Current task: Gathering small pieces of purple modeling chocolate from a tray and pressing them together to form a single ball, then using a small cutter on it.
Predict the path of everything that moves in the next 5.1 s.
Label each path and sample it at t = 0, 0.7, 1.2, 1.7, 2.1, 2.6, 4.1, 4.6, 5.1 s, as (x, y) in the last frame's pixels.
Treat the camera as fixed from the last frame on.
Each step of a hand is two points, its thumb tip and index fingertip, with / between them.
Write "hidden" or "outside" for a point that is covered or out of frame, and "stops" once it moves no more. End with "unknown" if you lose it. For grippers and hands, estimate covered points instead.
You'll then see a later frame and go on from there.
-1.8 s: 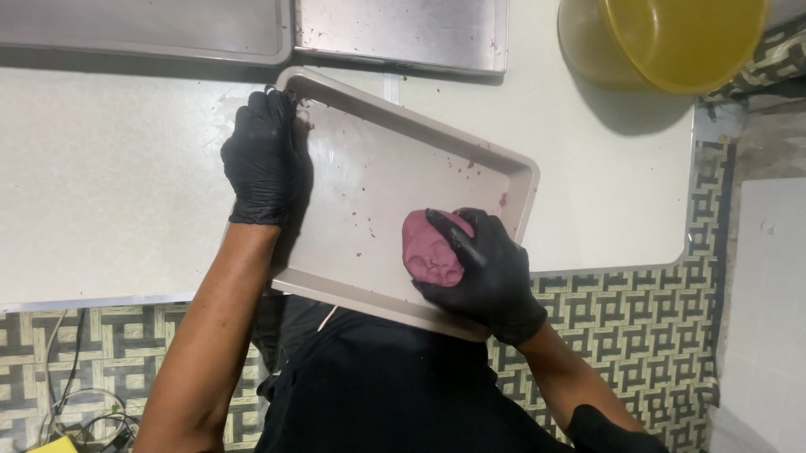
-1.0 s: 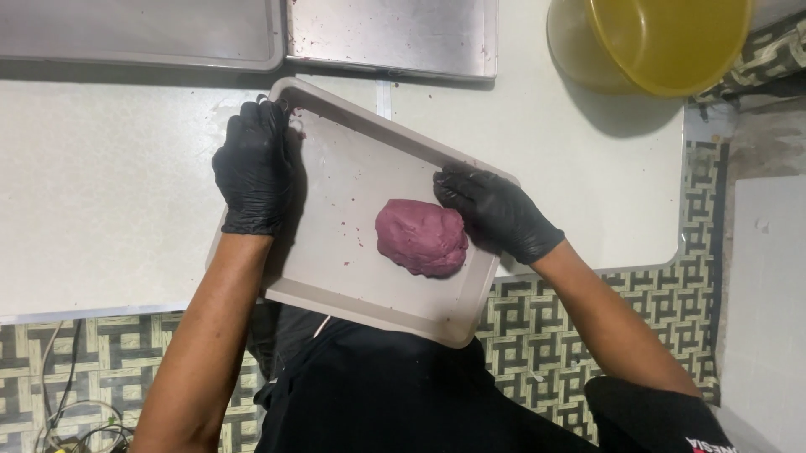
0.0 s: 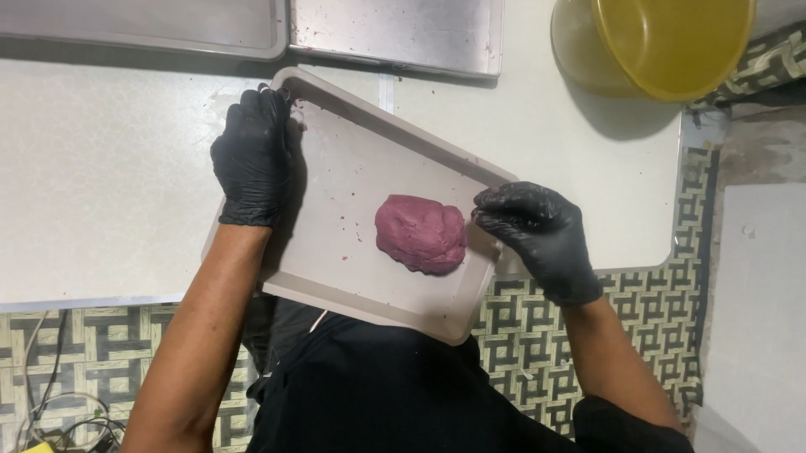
beige plastic tray: (365, 208) (366, 208) (367, 209) (371, 207) (371, 211) (371, 213) (371, 215) (383, 219) (375, 213)
large ball of purple modeling chocolate: (421, 234) (421, 235) (423, 237) (402, 233) (398, 234) (417, 237) (386, 256) (396, 274) (414, 214)
left hand: (290, 125)/(276, 117) (289, 128)/(276, 117) (290, 120)/(278, 114) (291, 121)/(277, 113) (288, 123)/(277, 113) (292, 126)/(278, 114) (278, 122)/(276, 103) (291, 127)/(294, 109) (289, 126)/(284, 103)
right hand: (478, 218)/(479, 202) (459, 258)/(437, 225) (450, 254)/(445, 216) (377, 247)/(375, 207) (370, 261)/(373, 199) (387, 260)/(401, 199) (381, 248)/(391, 188) (373, 309)/(359, 261) (389, 231)/(422, 167)

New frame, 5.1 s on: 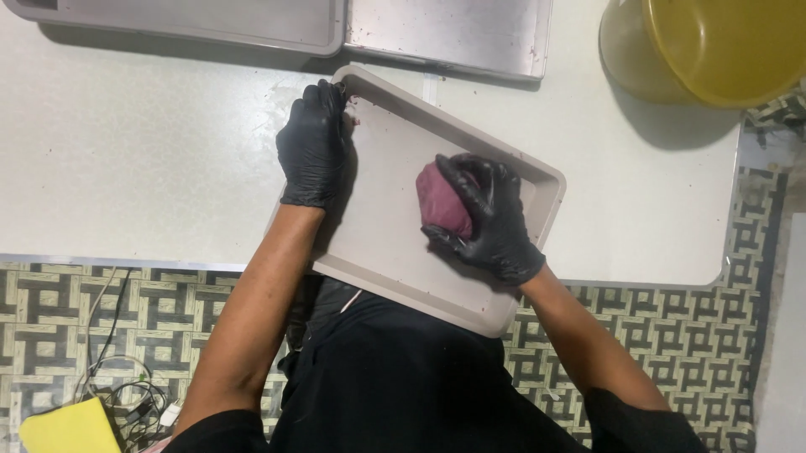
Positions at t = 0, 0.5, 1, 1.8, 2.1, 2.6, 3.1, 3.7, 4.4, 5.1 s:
beige plastic tray: (413, 203) (412, 202) (411, 204) (402, 192) (401, 190) (406, 176) (418, 179) (412, 183) (439, 173) (458, 171)
large ball of purple modeling chocolate: (451, 201) (447, 260) (446, 241) (475, 211) (471, 215) (473, 194) (496, 160) (491, 183) (515, 175) (517, 167)
left hand: (340, 116)/(338, 94) (340, 115)/(337, 102) (340, 114)/(335, 98) (313, 116)/(311, 96) (304, 117)/(301, 99) (273, 101)/(284, 122) (286, 102)/(288, 115) (287, 103)/(287, 116) (320, 99)/(320, 116) (322, 87)/(324, 99)
right hand: (427, 214)/(463, 153) (418, 289)/(420, 237) (416, 249)/(433, 235) (434, 219)/(456, 165) (444, 240)/(455, 184) (461, 234)/(485, 163) (462, 184)/(484, 115) (444, 184)/(483, 122) (488, 175)/(523, 131) (488, 162)/(529, 121)

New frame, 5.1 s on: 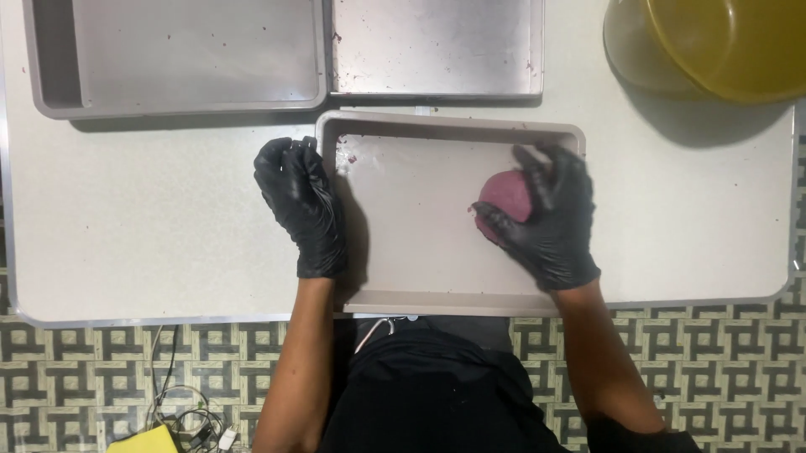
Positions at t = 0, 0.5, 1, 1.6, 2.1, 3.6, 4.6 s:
beige plastic tray: (451, 213) (448, 206) (442, 217) (435, 216) stops
small heart-shaped metal cutter: hidden (421, 91) (411, 110) (402, 219) (420, 230) (406, 230) (415, 217)
left hand: (306, 148)/(310, 158) (427, 109)/(422, 107) (413, 122)/(412, 125) (407, 228)/(400, 227) (422, 238)/(421, 246) (332, 212)/(343, 235) (428, 238)/(411, 200)
right hand: (480, 200)/(520, 154) (481, 195)/(503, 158) (502, 195)/(513, 156) (529, 188)/(551, 153) (415, 264)/(429, 210) (407, 227)/(401, 214) (513, 193)/(541, 166)

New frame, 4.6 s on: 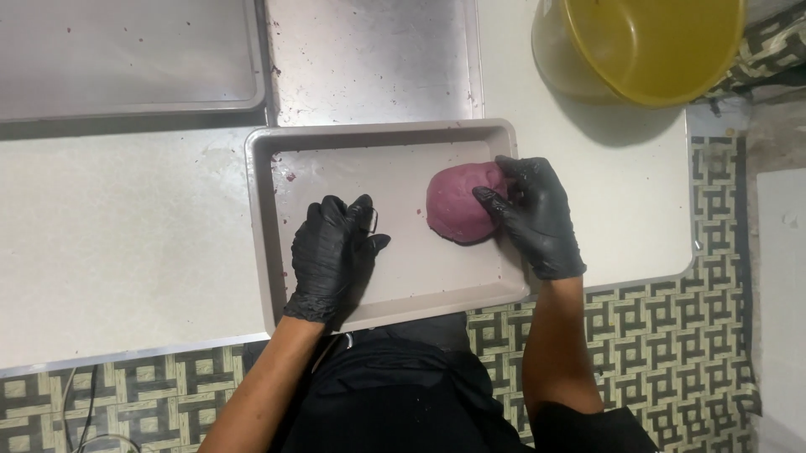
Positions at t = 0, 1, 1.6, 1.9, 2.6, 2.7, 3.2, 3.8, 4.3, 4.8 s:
small heart-shaped metal cutter: (370, 221) (364, 218) (362, 218) stops
small piece of purple modeling chocolate: hidden hidden (507, 178) (383, 224) (366, 226) (362, 225) (360, 222) (357, 228) stops
left hand: (384, 243)/(364, 205) (367, 231)/(357, 212) (375, 245)/(358, 219) (362, 244)/(350, 223) (357, 238)/(350, 224) stops
right hand: (465, 193)/(489, 165) (476, 193)/(481, 166) (519, 167)/(512, 153) (379, 238)/(371, 222) (364, 231)/(357, 217) (366, 227)/(360, 216) (364, 225)/(357, 212) (365, 226)/(354, 217) (363, 240)/(348, 227) (360, 230)/(350, 219)

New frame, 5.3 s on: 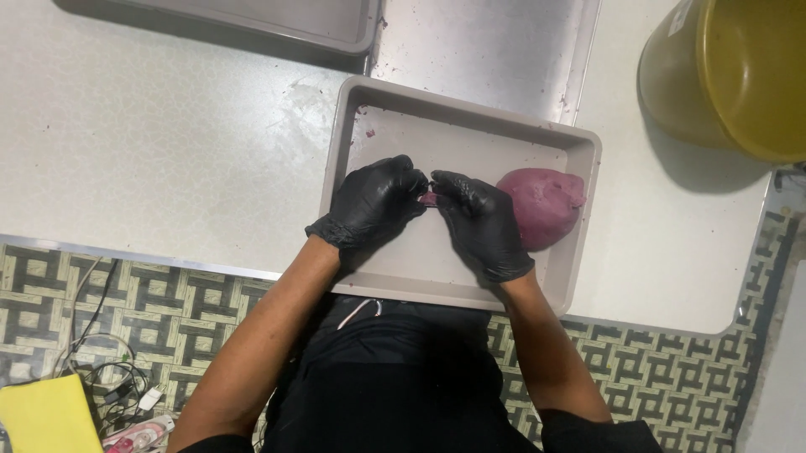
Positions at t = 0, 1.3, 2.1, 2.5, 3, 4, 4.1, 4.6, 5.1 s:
left hand: (425, 209)/(416, 202) (423, 210)/(428, 210) (431, 212)/(432, 198) (426, 216)/(430, 203) (425, 213)/(431, 200) (425, 212)/(431, 197) (424, 213)/(431, 194) (423, 212)/(430, 203) (436, 218)/(445, 190)
right hand: (435, 194)/(432, 179) (441, 203)/(448, 174) (445, 224)/(444, 203) (431, 209)/(428, 192) (433, 214)/(435, 209) (443, 232)/(431, 205) (438, 229)/(434, 205) (433, 227)/(428, 204) (577, 201)/(597, 182)

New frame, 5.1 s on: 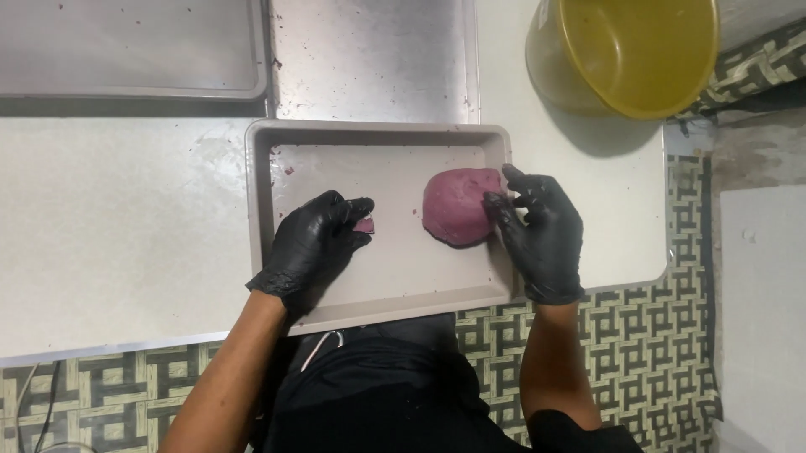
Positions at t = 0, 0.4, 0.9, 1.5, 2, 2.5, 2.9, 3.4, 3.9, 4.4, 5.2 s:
small piece of purple modeling chocolate: hidden (494, 192) (394, 223) (359, 225) (356, 225) (357, 225) (362, 219) stops
left hand: (369, 239)/(370, 211) (369, 240)/(367, 215) (362, 240)/(359, 215) (361, 240)/(356, 224) (361, 243)/(358, 229) (357, 238)/(357, 232) (351, 249)/(351, 240) (378, 274)/(359, 230) (377, 278)/(358, 229) (378, 281)/(358, 233) (383, 276)/(356, 231)
right hand: (490, 193)/(503, 172) (486, 198)/(495, 189) (379, 233)/(380, 213) (359, 230)/(348, 217) (362, 231)/(360, 223) (365, 224)/(359, 215) (366, 223)/(360, 209) (371, 231)/(366, 217) (369, 230)/(367, 215) (354, 218)/(357, 214) (366, 222)/(362, 214)

